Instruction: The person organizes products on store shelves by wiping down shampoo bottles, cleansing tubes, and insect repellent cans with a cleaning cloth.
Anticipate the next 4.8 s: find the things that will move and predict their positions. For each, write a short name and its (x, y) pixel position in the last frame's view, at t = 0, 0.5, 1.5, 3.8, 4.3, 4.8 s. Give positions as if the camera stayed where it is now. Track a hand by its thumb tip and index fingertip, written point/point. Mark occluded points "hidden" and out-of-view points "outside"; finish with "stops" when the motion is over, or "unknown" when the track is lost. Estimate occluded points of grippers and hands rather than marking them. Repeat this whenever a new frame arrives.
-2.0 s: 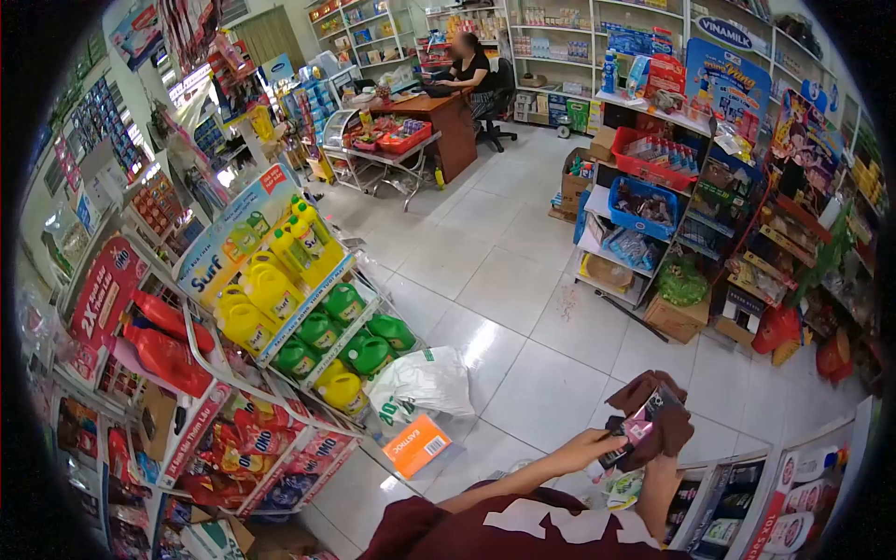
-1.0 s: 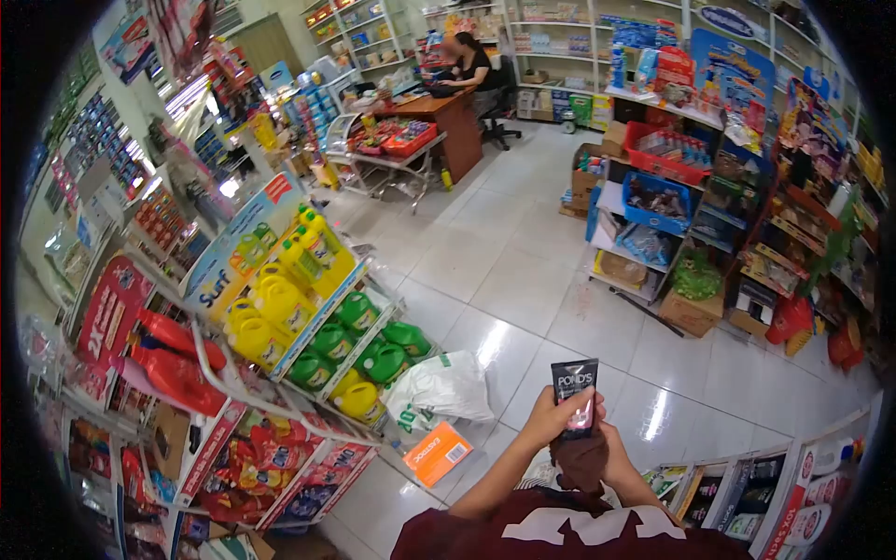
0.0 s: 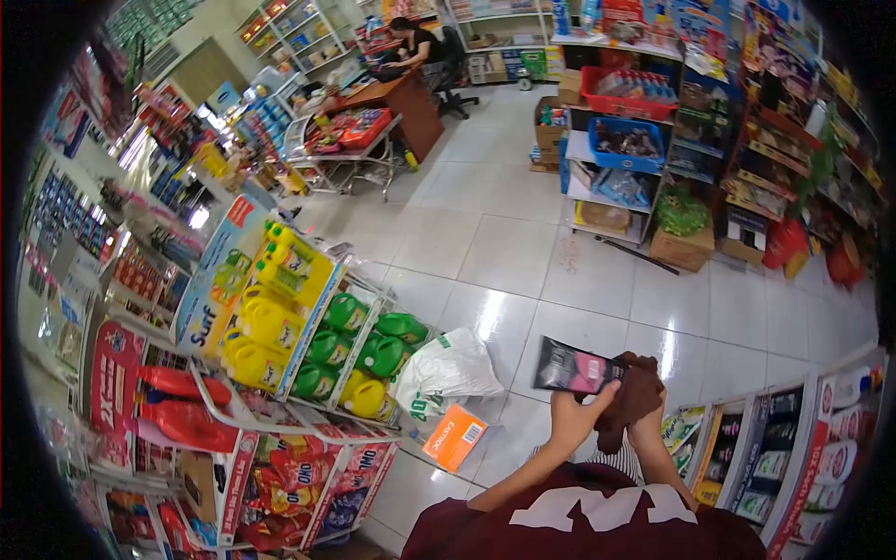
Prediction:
brown cleaning cloth: (633, 398) (695, 461) (724, 553) hidden hidden hidden
black Pond's cleanser tube: (575, 368) (767, 395) hidden hidden hidden hidden
left hand: (611, 385)/(597, 368) (774, 426)/(775, 392) unknown
right hand: (633, 372)/(632, 360) (715, 434)/(711, 423) (738, 548)/(739, 542) unknown

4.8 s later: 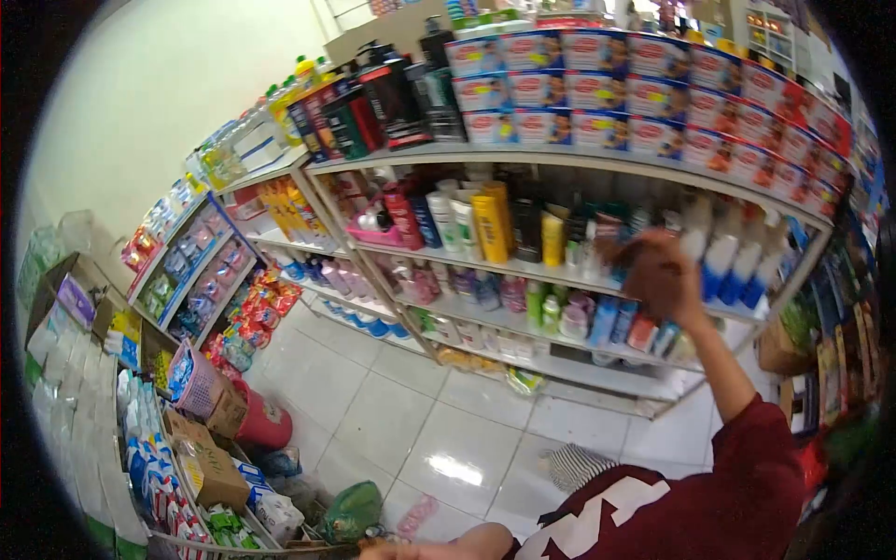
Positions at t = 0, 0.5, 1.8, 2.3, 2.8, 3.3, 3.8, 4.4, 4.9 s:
brown cleaning cloth: hidden (402, 248) (190, 353) (186, 331) (206, 277) (231, 277) (228, 267) (227, 291) (235, 303)
yellow insect spray can with pale base: hidden (274, 185) (188, 319) (177, 295) (197, 257) (214, 247) (207, 257) (204, 272) (217, 287)

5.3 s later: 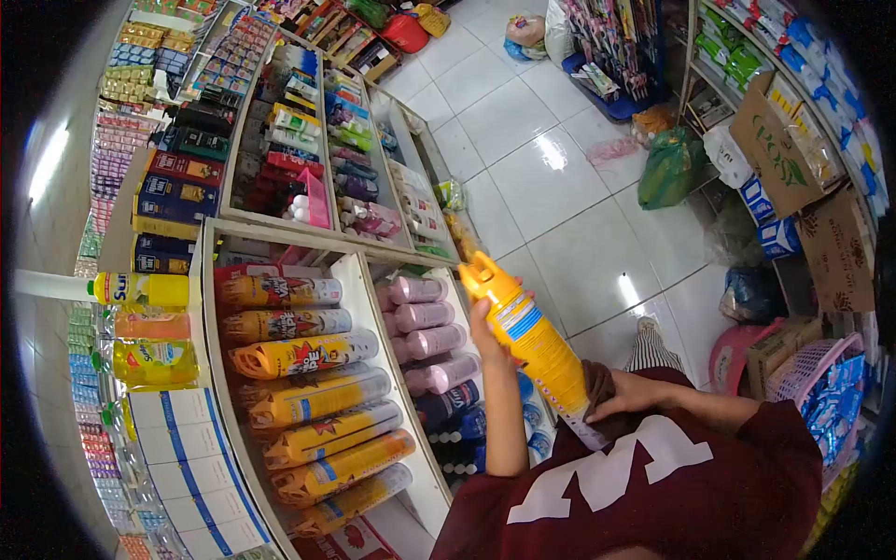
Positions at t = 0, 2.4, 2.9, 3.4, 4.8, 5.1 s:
brown cleaning cloth: (598, 392) (594, 390) (657, 286) hidden (305, 300) (334, 303)
yellow insect spray can with pale base: (532, 347) (523, 513) (451, 474) (337, 262) (270, 308) (288, 313)
left hand: (478, 303)/(494, 275) outside (613, 420)/(488, 388) (462, 251)/(386, 229) (339, 311)/(338, 301) (339, 312)/(339, 302)
right hand: (591, 424)/(577, 394) (629, 447)/(562, 383) (636, 264)/(633, 267) (537, 244)/(531, 234) (305, 318)/(291, 292) (331, 322)/(320, 298)

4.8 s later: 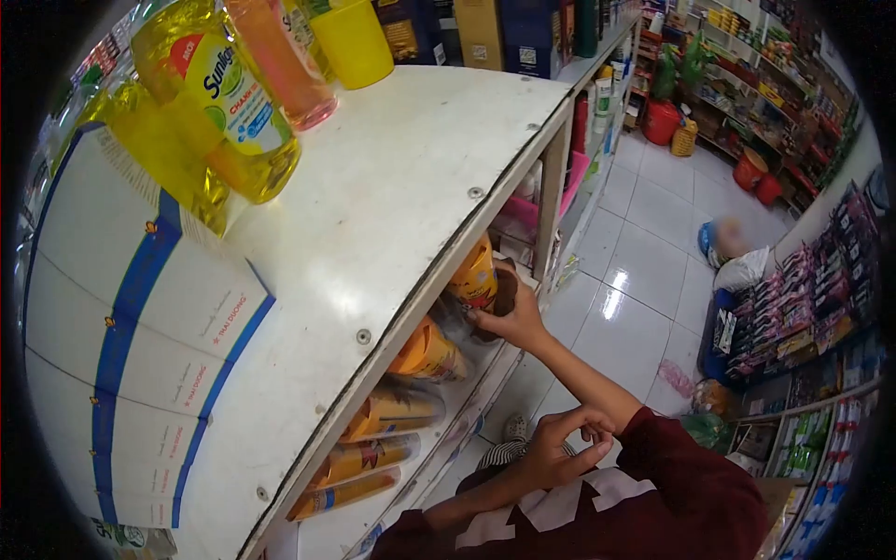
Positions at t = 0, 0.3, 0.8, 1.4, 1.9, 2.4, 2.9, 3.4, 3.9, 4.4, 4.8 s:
brown cleaning cloth: (496, 298) (505, 328) (591, 403) (667, 516) (607, 494) (551, 489) (545, 497) (652, 533) (716, 517) (676, 453) (641, 475)
yellow insect spray can with pale base: (473, 274) (468, 290) stops
yellow insect spray can with orange base: (361, 459) (361, 459) (361, 459) (361, 459) (361, 459) (320, 477) (478, 491) (655, 507) (663, 549) (628, 528) (622, 519)
left hand: (603, 445)/(607, 429) (606, 448)/(608, 433) (662, 491)/(667, 483) (687, 553)/(689, 549) (466, 530)/(446, 528) (381, 475)/(332, 485) (502, 532)/(487, 495) (598, 554)/(610, 510) outside/(623, 546) (586, 558)/(598, 528) (576, 559)/(593, 530)
right hand: (472, 314)/(487, 265) (481, 340)/(491, 298) (589, 393)/(603, 378) (685, 509)/(678, 508) (639, 477)/(631, 459) (570, 492)/(569, 472) (554, 542)/(549, 534) (634, 557)/(690, 483) (722, 539)/(720, 487) (686, 449)/(680, 432) (662, 454)/(638, 439)

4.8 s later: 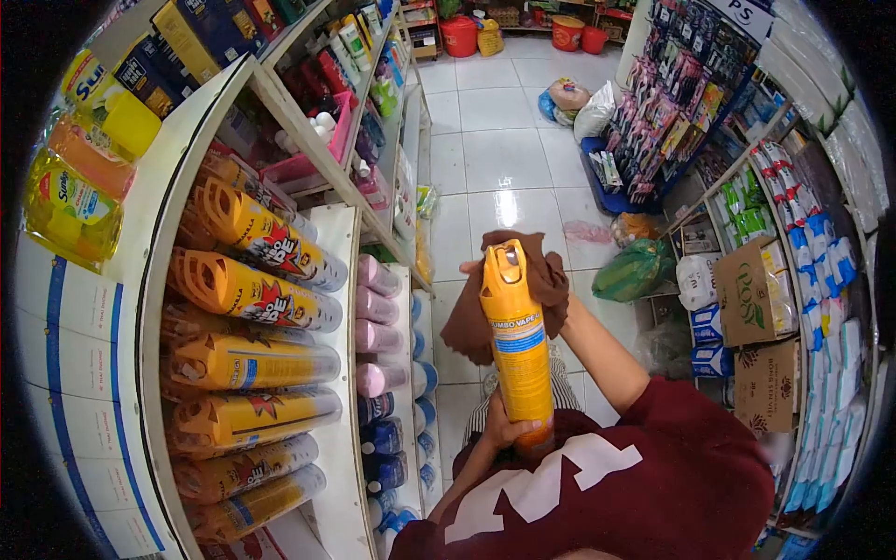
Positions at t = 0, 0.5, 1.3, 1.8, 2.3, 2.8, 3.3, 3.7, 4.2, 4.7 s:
brown cleaning cloth: (511, 291) (505, 360) (550, 365) (501, 331) (487, 373) (481, 403) (459, 420) (443, 424) (460, 434) (383, 503)
yellow insect spray can with orange base: (518, 343) (497, 343) (447, 327) (477, 358) (389, 382) (348, 497) (304, 545) (424, 529) (432, 523) (423, 500)
left hand: (537, 421)/(535, 383) (453, 362)/(441, 332) (349, 297)/(379, 268) (497, 394)/(455, 319) (347, 428)/(352, 336) (376, 513)/(358, 453) outside (351, 549)/(345, 533) (358, 518)/(350, 515) (360, 515)/(352, 502)
right hand: (514, 257)/(479, 259) (490, 349)/(473, 327) (551, 348)/(527, 349) (515, 358)/(494, 327) (485, 407)/(462, 351) (477, 410)/(460, 397) (440, 414)/(450, 410) (420, 410)/(431, 416) (435, 417)/(447, 423) (426, 520)/(368, 554)

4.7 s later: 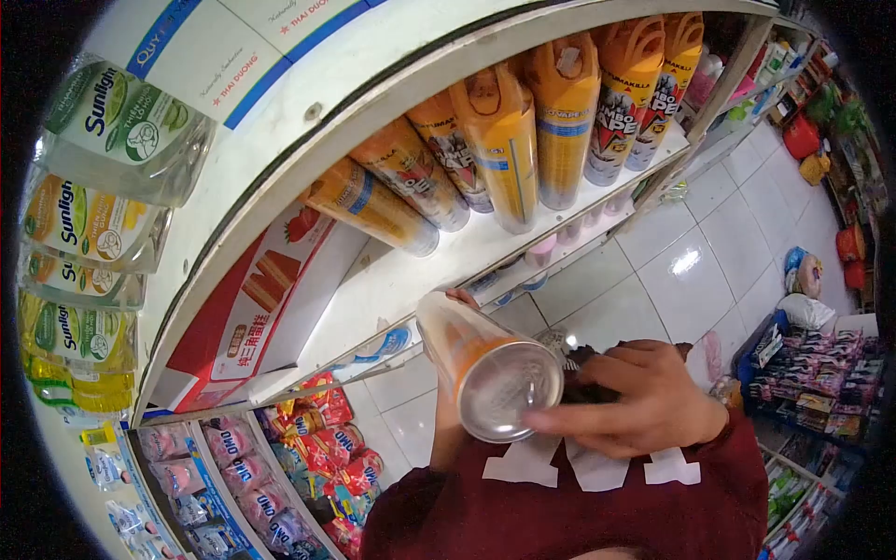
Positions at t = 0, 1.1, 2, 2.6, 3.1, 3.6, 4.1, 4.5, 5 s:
brown cleaning cloth: (609, 375) (581, 357) (593, 357) (586, 348) (550, 354) (582, 370) (640, 382) (627, 458) outside
yellow insect spray can with orange base: (486, 364) (445, 352) (439, 202) (434, 209) (450, 196) stops
yellow insect spray can with pale base: (371, 207) (371, 207) (371, 207) (371, 207) (371, 207) (378, 210) (409, 499) outside outside
left hand: (427, 315)/(439, 298) (334, 366)/(353, 327) (448, 203)/(390, 177) (488, 245)/(421, 239) (492, 242)/(428, 230) (417, 230)/(381, 221) (465, 487)/(437, 460) outside outside
right hand: (588, 420)/(543, 406) (572, 372)/(553, 334) (595, 345)/(594, 327) (586, 335)/(588, 322) (572, 322)/(550, 330) (590, 350)/(581, 348) (653, 374)/(640, 366) (638, 443)/(620, 447) outside

